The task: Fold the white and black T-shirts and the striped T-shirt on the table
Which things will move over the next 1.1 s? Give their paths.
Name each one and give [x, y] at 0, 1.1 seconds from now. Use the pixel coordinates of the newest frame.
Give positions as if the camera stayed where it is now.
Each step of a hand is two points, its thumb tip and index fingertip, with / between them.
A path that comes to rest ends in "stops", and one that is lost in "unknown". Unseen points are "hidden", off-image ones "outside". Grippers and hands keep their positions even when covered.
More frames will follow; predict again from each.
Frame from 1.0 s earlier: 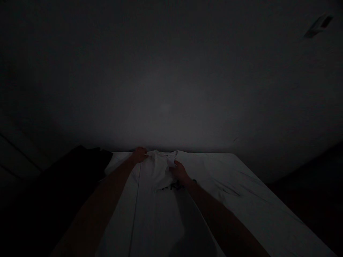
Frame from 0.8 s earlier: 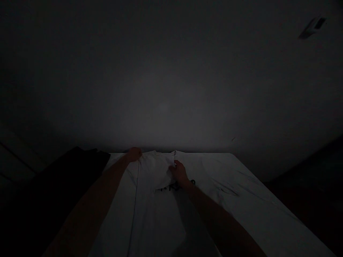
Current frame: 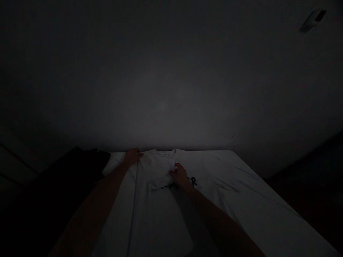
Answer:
white T-shirt: [165, 206] [173, 230]
left hand: [142, 154]/[140, 153] [152, 189]/[153, 177]
right hand: [172, 172]/[172, 165] [172, 204]/[171, 187]

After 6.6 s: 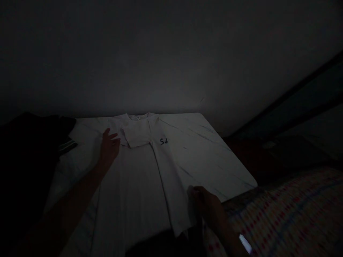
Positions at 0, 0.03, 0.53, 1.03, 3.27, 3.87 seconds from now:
white T-shirt: [142, 175] [140, 175] [143, 174] [141, 175] [141, 154] [143, 152]
left hand: [121, 140]/[113, 129] [121, 143]/[114, 132] outside/[119, 230] outside/[118, 237] [130, 126]/[128, 125] [128, 123]/[127, 121]
right hand: [194, 190]/[191, 188] [196, 194]/[193, 193] [191, 202]/[194, 209] [187, 205]/[191, 211] unknown

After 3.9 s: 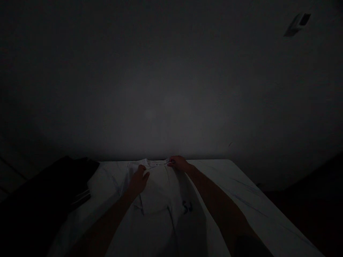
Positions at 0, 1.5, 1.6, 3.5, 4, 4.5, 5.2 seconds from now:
white T-shirt: [160, 218] [157, 224] [158, 227] hidden outside [152, 244] [153, 236]
left hand: [147, 173]/[146, 171] [162, 203]/[163, 187] [162, 202]/[162, 188] unknown
right hand: [168, 165]/[169, 163] [168, 175]/[173, 165] [168, 175]/[173, 165] unknown

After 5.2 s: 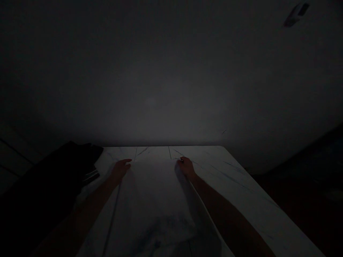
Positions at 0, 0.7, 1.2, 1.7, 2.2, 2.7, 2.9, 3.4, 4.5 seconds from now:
white T-shirt: [154, 203] [156, 202] [157, 203] [159, 208] [156, 221] [156, 217] [156, 219] [152, 215] [156, 217]
left hand: [131, 164]/[131, 160] [105, 253]/[105, 249] [112, 250]/[109, 248] [112, 256]/outside [127, 256]/[131, 234] [149, 227]/[151, 206] [147, 210]/[148, 193] [139, 185]/[139, 174] outside/[122, 233]
right hand: [178, 161]/[177, 160] [201, 222]/[200, 226] [201, 234]/[202, 236] [201, 231]/[209, 249] [194, 245]/[187, 229] [167, 244]/[170, 211] [165, 222]/[169, 196] [164, 183]/[168, 170] [179, 245]/[181, 216]

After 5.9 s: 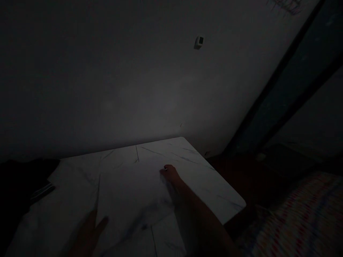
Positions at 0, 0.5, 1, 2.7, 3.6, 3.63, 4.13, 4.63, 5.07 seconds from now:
white T-shirt: [134, 200] [196, 166] [191, 168] [192, 174] stops
plain black T-shirt: [13, 200] hidden hidden outside [93, 228] [95, 227] [85, 236] [110, 240] [131, 237]
left hand: [106, 220]/[104, 207] [184, 178]/[179, 168] [183, 183]/[175, 172] outside [60, 202]/[61, 193] [60, 202]/[61, 193] [10, 217]/[4, 212] [95, 188]/[102, 169] [105, 195]/[112, 188]
right hand: [162, 171]/[163, 171] [213, 155]/[211, 154] [209, 156]/[208, 156] [7, 224]/[12, 230] [123, 172]/[124, 167] [120, 172]/[122, 166] [129, 162]/[127, 162] [125, 151]/[122, 152] [145, 194]/[147, 180]

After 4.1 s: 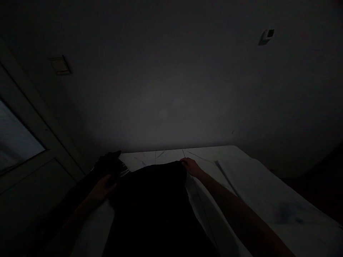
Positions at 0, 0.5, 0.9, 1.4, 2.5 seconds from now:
plain black T-shirt: [153, 214] [179, 226] [192, 234] [192, 222] [192, 200]
left hand: [120, 182]/[115, 179] [183, 175]/[182, 162] [168, 186]/[172, 182] [174, 172]/[173, 170] [132, 145]/[128, 145]
right hand: [183, 162]/[180, 162] [183, 151]/[178, 152] [203, 196]/[202, 184] [219, 185]/[214, 184] [252, 152]/[245, 156]

